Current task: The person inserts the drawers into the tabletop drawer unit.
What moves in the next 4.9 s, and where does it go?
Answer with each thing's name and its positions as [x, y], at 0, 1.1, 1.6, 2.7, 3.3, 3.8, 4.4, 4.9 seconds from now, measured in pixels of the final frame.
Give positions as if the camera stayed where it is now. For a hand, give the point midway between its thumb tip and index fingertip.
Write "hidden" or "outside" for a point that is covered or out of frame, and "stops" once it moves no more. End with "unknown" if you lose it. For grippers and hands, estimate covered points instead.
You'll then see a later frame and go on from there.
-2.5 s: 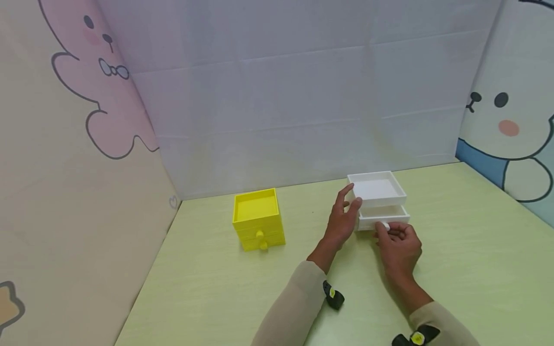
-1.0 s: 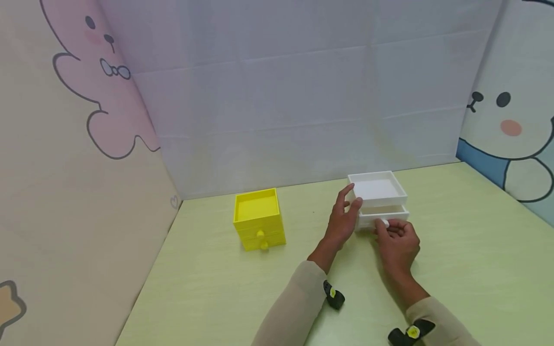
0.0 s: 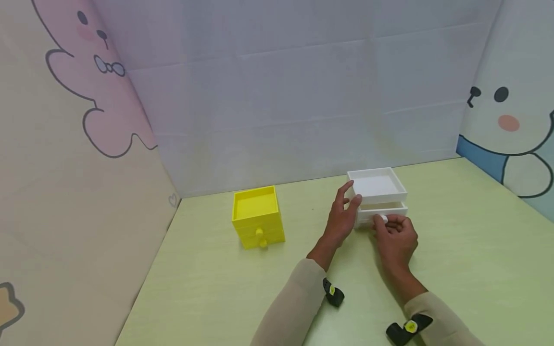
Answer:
left hand: [355, 187] [355, 187] [354, 187] [354, 188] [354, 188] [347, 190] [338, 214] [335, 225]
right hand: [380, 217] [379, 214] [378, 212] [377, 210] [377, 210] [391, 212] [369, 209] [352, 213]

